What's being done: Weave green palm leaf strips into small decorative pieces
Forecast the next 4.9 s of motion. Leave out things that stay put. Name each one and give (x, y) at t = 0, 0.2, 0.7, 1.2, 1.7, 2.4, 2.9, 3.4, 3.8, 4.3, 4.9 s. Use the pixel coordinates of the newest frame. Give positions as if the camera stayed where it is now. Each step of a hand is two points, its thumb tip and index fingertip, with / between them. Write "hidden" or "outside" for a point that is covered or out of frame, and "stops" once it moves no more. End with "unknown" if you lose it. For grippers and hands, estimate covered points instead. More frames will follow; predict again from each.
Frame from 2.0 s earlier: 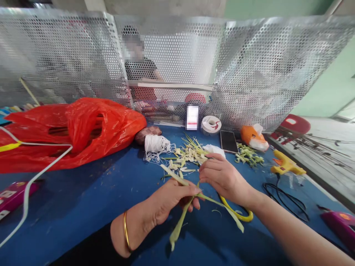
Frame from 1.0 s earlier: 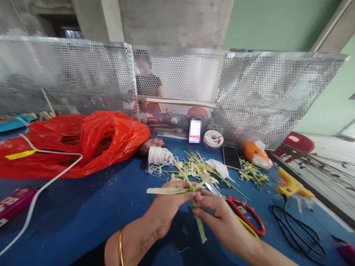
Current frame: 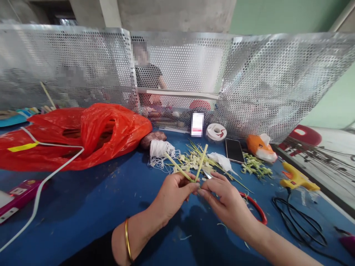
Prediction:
woven green palm leaf piece: (196, 182) (197, 185) (206, 209) (209, 215) (208, 218) (199, 181) (198, 182) (197, 180) (196, 180) (196, 182) (201, 193)
left hand: (202, 183)/(198, 182) (201, 183)/(199, 184) (213, 204)/(210, 219) (223, 222)/(221, 238) (225, 229)/(226, 245) (204, 183)/(207, 179) (202, 184)/(204, 177) (204, 186)/(203, 177) (201, 181)/(201, 183) (198, 178)/(197, 177) (206, 191)/(207, 197)
right hand: (200, 189)/(205, 201) (202, 193)/(206, 207) (202, 192)/(202, 195) (202, 192)/(212, 201) (199, 194)/(210, 205) (194, 197)/(197, 209) (195, 200)/(203, 214) (193, 201)/(202, 219) (202, 187)/(205, 200) (201, 185)/(207, 204) (208, 176)/(209, 186)

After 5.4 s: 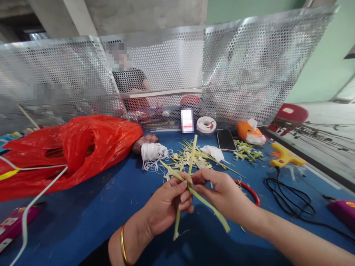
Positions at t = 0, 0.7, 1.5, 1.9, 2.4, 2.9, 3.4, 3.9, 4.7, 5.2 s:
woven green palm leaf piece: (188, 185) (189, 182) (189, 184) (191, 186) (195, 198) (198, 207) (201, 209) (196, 196) (178, 173) (186, 181)
left hand: (189, 182)/(190, 183) (191, 181)/(187, 180) (193, 183)/(189, 183) (189, 178)/(195, 184) (201, 196)/(196, 196) (203, 205)/(201, 210) (214, 214)/(208, 222) (202, 191)/(202, 198) (179, 171)/(182, 169) (190, 183)/(189, 177)
right hand: (194, 185)/(193, 189) (200, 183)/(198, 193) (191, 183)/(192, 192) (196, 175)/(193, 177) (196, 178)/(200, 192) (192, 185)/(192, 187) (192, 192)/(197, 195) (192, 183)/(191, 175) (198, 185)/(192, 182) (182, 201)/(188, 214)

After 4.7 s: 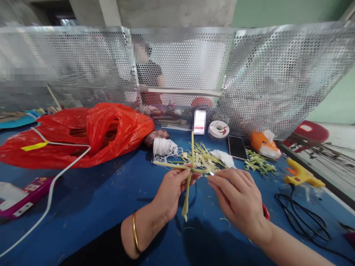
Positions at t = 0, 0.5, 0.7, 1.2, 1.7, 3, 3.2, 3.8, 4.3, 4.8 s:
woven green palm leaf piece: (192, 170) (198, 179) (197, 178) (199, 177) (198, 177) (211, 196) (203, 205) (192, 186) (199, 189) (200, 184)
left hand: (193, 168)/(195, 167) (203, 181)/(200, 176) (201, 179)/(198, 174) (203, 180)/(200, 174) (200, 179)/(198, 174) (220, 202)/(216, 203) (214, 200)/(211, 201) (195, 178)/(196, 176) (206, 186)/(201, 184) (201, 179)/(200, 180)
right hand: (212, 185)/(206, 182) (192, 197)/(197, 211) (193, 199)/(201, 213) (216, 166)/(217, 168) (221, 161)/(220, 161) (208, 187)/(209, 196) (205, 200)/(200, 205) (195, 221)/(187, 214) (207, 198)/(202, 203) (208, 178)/(209, 163)

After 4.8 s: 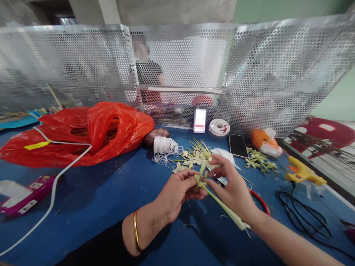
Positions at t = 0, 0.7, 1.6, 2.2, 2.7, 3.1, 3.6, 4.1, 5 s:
left hand: (201, 176)/(200, 178) (207, 180)/(204, 180) (208, 185)/(206, 183) (204, 184)/(202, 181) (202, 184)/(202, 181) (201, 183)/(201, 179) (201, 186)/(202, 181) (202, 184)/(205, 180) (197, 178)/(201, 175)
right hand: (208, 176)/(210, 161) (206, 179)/(209, 187) (205, 179)/(210, 183) (220, 167)/(217, 169) (215, 174)/(209, 171) (215, 182)/(218, 191) (213, 183)/(216, 192) (212, 184)/(214, 191) (210, 180)/(212, 185)

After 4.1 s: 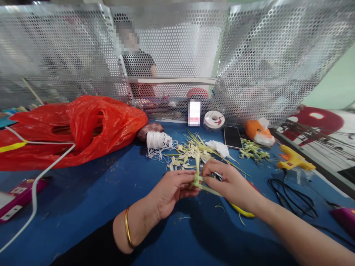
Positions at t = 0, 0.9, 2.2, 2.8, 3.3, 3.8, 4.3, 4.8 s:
woven green palm leaf piece: (197, 181) (194, 175) (195, 179) (195, 175) (193, 174) (195, 177) (196, 178) (193, 179)
left hand: (196, 178)/(199, 174) (191, 172)/(195, 169) (194, 175)/(195, 170) (194, 172)/(189, 170) (190, 170)/(193, 168) (193, 172)/(196, 172) (198, 174)/(197, 175) (191, 173)/(193, 173)
right hand: (206, 177)/(208, 184) (203, 173)/(205, 179) (201, 178)/(204, 185) (201, 175)/(203, 182) (198, 176)/(199, 178) (200, 177)/(203, 184) (200, 177)/(203, 183) (200, 174)/(201, 178)

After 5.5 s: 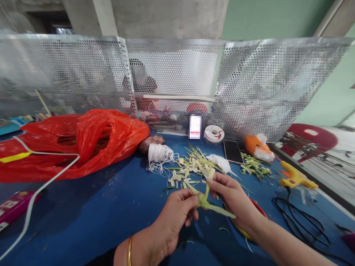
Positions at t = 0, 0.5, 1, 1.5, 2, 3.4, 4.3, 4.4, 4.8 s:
woven green palm leaf piece: (202, 201) (198, 195) (194, 187) (193, 187) (197, 195) (199, 195) (205, 210) (204, 207) (190, 182)
left hand: (205, 196)/(204, 202) (196, 191)/(198, 197) (186, 181)/(188, 186) (185, 181)/(189, 185) (194, 188)/(193, 194) (201, 186)/(201, 185) (214, 208)/(213, 215) (213, 204)/(213, 212) (192, 177)/(194, 178)
right hand: (205, 179)/(212, 191) (201, 184)/(206, 194) (205, 183)/(199, 185) (200, 189)/(196, 187) (196, 194)/(199, 195) (201, 187)/(200, 190) (205, 181)/(205, 191) (205, 179)/(204, 187) (192, 202)/(192, 204)

